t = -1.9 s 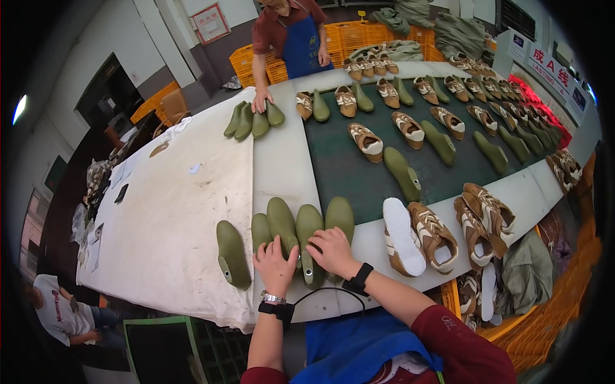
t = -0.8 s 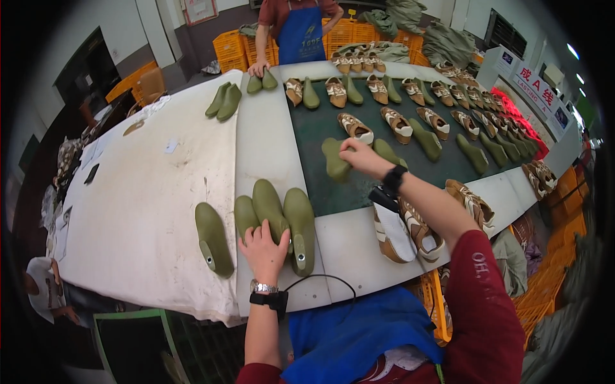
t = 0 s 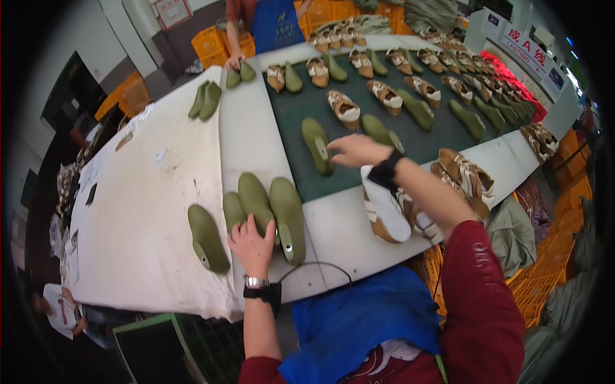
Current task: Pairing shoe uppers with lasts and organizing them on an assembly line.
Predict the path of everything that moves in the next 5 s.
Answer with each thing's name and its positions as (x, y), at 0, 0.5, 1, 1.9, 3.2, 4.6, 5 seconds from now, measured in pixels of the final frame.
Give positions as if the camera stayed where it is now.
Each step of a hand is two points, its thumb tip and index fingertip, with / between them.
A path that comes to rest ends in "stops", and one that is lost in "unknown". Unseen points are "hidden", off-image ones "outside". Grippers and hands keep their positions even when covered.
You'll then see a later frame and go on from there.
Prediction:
brown and white shoe upper: (384, 206) (384, 205) (379, 198) (351, 214) (320, 115) stops
orange crate of shoe uppers: (500, 248) (500, 248) (500, 248) (500, 248) (500, 248) (508, 261) (499, 260)
left hand: (274, 224)/(253, 215) (268, 226)/(249, 217) (264, 226)/(248, 218) (272, 227)/(253, 219) (262, 222)/(248, 215) (375, 256)/(387, 238) (365, 261)/(376, 241)
right hand: (341, 160)/(337, 151) (406, 240)/(410, 224) (383, 232)/(380, 234) (374, 219)/(372, 211) (480, 281)/(481, 278) (433, 301)/(434, 300) (431, 298)/(432, 298)

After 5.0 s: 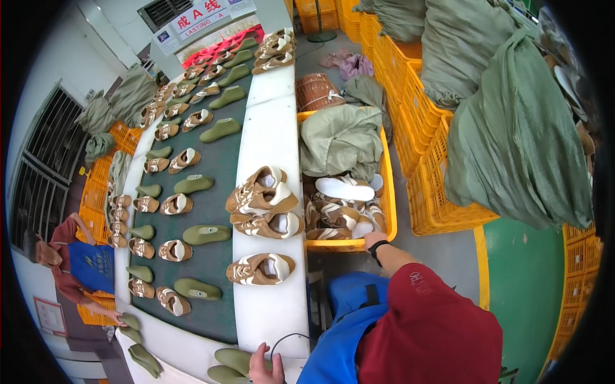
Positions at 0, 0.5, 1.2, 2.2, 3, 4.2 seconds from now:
stack of brown shoe uppers: (264, 204) (264, 204) (264, 204) (264, 204) (264, 204) (261, 236)
left hand: (276, 355)/(263, 344) (312, 319)/(299, 306) (347, 300)/(331, 287) (287, 383)/outside (278, 365)/(263, 365) (261, 359)/(243, 366)
right hand: (366, 244)/(368, 241) (370, 246)/(371, 241) (412, 250)/(414, 248) (273, 363)/(262, 366) (266, 298)/(256, 294) (260, 232)/(265, 218)

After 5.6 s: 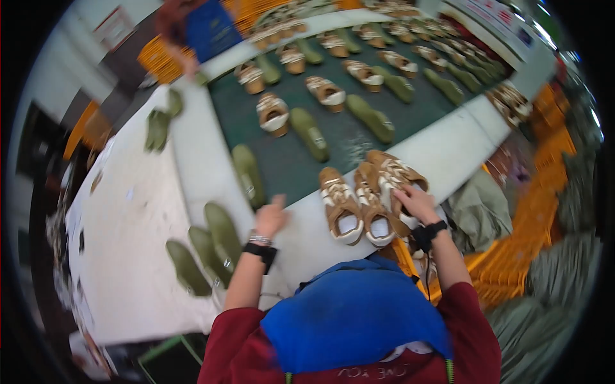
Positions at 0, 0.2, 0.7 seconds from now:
brown and white shoe upper: (341, 204) (303, 212) (277, 230)
stack of brown shoe uppers: (388, 195) (350, 210) (324, 223)
left hand: (274, 212)/(264, 194) (318, 252)/(305, 234) (292, 264)/(279, 252)
right hand: (389, 192)/(396, 190) (357, 211)/(367, 209) (356, 224)/(357, 208)

